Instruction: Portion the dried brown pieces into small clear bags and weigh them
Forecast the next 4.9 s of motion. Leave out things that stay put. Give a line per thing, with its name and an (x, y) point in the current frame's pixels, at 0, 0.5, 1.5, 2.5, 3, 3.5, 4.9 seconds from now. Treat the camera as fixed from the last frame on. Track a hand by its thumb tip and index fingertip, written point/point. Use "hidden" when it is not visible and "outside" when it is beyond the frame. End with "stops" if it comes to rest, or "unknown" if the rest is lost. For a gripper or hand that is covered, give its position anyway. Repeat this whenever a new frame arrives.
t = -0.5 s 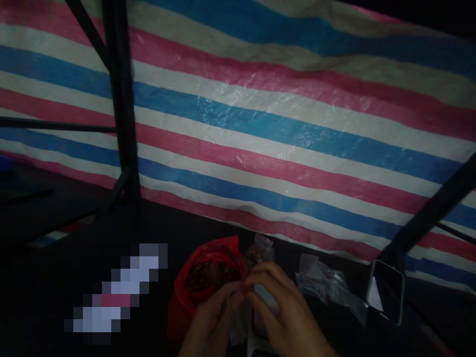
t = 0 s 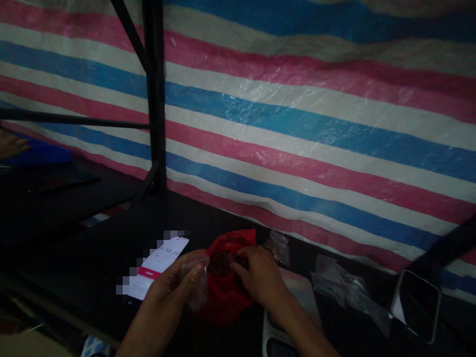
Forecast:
small clear zip bag: (195, 284) (205, 284) (223, 251) (200, 248) (209, 257) (205, 258) (210, 259)
left hand: (210, 262)/(209, 257) (212, 273)/(215, 270) (226, 248)/(231, 238) (214, 240)/(211, 238) (218, 254)/(218, 254) (217, 253)/(216, 253) (218, 263)/(216, 257)
right hand: (234, 266)/(233, 261) (257, 266)/(242, 263) (245, 254)/(239, 237) (248, 252)/(234, 247) (242, 263)/(228, 255) (234, 265)/(225, 255) (246, 267)/(230, 259)

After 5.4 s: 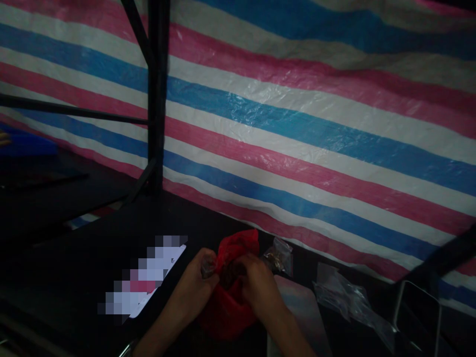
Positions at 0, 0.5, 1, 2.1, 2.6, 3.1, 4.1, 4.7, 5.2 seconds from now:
small clear zip bag: (207, 269) (208, 266) (218, 269) (240, 262) (256, 268) (254, 275) (248, 267) (257, 268) (299, 309)
left hand: (216, 276)/(219, 264) (220, 268)/(220, 260) (222, 265)/(228, 256) (228, 272)/(237, 252) (261, 284)/(256, 264) (269, 300)/(256, 267) (218, 276)/(210, 265) (203, 284)/(207, 276) (224, 293)/(223, 280)
right hand: (247, 283)/(229, 268) (237, 282)/(228, 270) (235, 269)/(212, 257) (257, 256)/(249, 259) (279, 259)/(269, 259) (284, 261)/(273, 262) (254, 255)/(250, 259) (256, 261)/(253, 265) (294, 285)/(289, 280)

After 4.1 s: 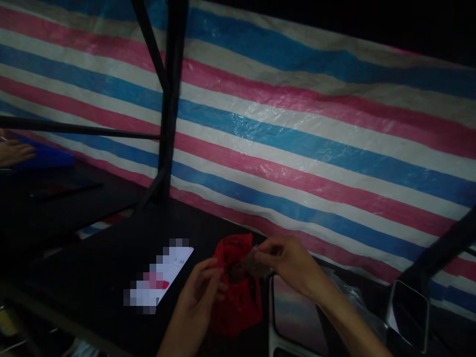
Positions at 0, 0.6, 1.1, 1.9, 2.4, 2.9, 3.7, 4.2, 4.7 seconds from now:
small clear zip bag: (251, 265) (260, 266) (298, 305) (298, 303) (298, 302) (276, 294) (235, 302) stops
left hand: (227, 269)/(218, 263) (216, 273)/(218, 270) (232, 282)/(230, 276) (272, 282)/(262, 276) (297, 292)/(284, 288) (280, 280)/(282, 291) (232, 269)/(241, 282) unknown
right hand: (256, 254)/(253, 257) (258, 258)/(256, 263) (292, 282)/(288, 279) (314, 278)/(305, 278) (305, 284)/(302, 286) (285, 269)/(282, 274) (258, 248)/(248, 248) (271, 253)/(261, 252) (270, 259)/(261, 261)

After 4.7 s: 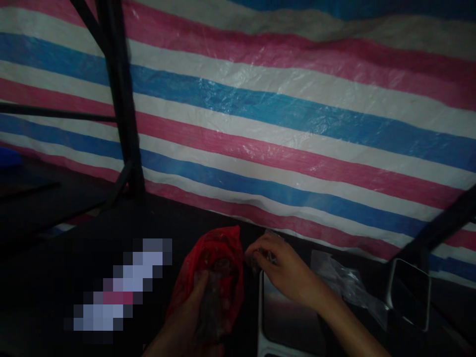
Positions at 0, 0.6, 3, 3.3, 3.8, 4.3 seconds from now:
small clear zip bag: (213, 305) (230, 297) (203, 298) (186, 264) (180, 256) (180, 251)
left hand: (214, 267)/(220, 292) (263, 303)/(251, 276) (202, 286)/(200, 276) (196, 261)/(196, 260) (194, 255)/(194, 252) (195, 253)/(195, 253)
right hand: (255, 254)/(243, 258) (246, 285)/(232, 262) (231, 264)/(223, 269) (217, 273)/(214, 263) (215, 264)/(206, 253) (213, 267)/(206, 253)

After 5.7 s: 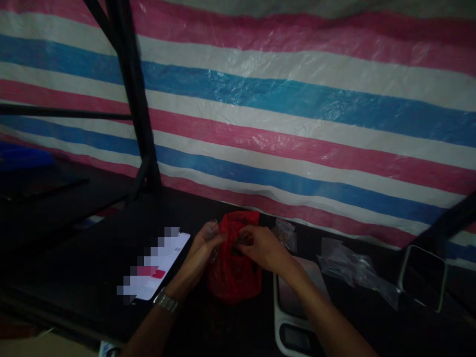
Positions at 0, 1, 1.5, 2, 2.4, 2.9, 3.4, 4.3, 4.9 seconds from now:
small clear zip bag: (211, 233) (216, 231) (217, 234) (213, 232) (212, 232) (209, 229) (213, 232) (211, 233) (227, 222)
left hand: (229, 231)/(221, 228) (235, 232)/(224, 231) (232, 233)/(226, 233) (228, 231)/(221, 230) (230, 230)/(220, 230) (228, 226)/(216, 229) (231, 232)/(220, 231) (225, 239)/(222, 230) (238, 216)/(237, 221)
right hand: (240, 248)/(233, 241) (245, 245)/(242, 243) (243, 243)/(239, 237) (242, 245)/(234, 241) (242, 250)/(236, 245) (245, 241)/(242, 240) (240, 243)/(236, 237) (242, 249)/(233, 245) (255, 219)/(249, 209)

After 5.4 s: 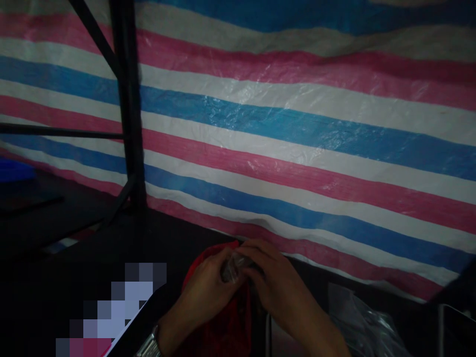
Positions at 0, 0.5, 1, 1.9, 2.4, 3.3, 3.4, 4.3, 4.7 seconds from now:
small clear zip bag: (231, 269) (212, 259) (218, 267) outside outside (293, 352) (289, 334) (281, 297) (280, 301)
left hand: (245, 270)/(246, 264) (225, 251)/(222, 257) (235, 276)/(225, 253) (233, 271)/(236, 243) (230, 267)/(236, 246) (236, 257)/(240, 244) (261, 263)/(261, 250) (283, 283)/(281, 291) (282, 283)/(282, 290)
right hand: (249, 267)/(227, 252) (237, 266)/(232, 257) (217, 295)/(220, 282) (320, 291)/(320, 302) (323, 278)/(320, 285) (303, 308)/(307, 322) (302, 298)/(304, 310) (294, 283)/(294, 276) (293, 283)/(293, 274)

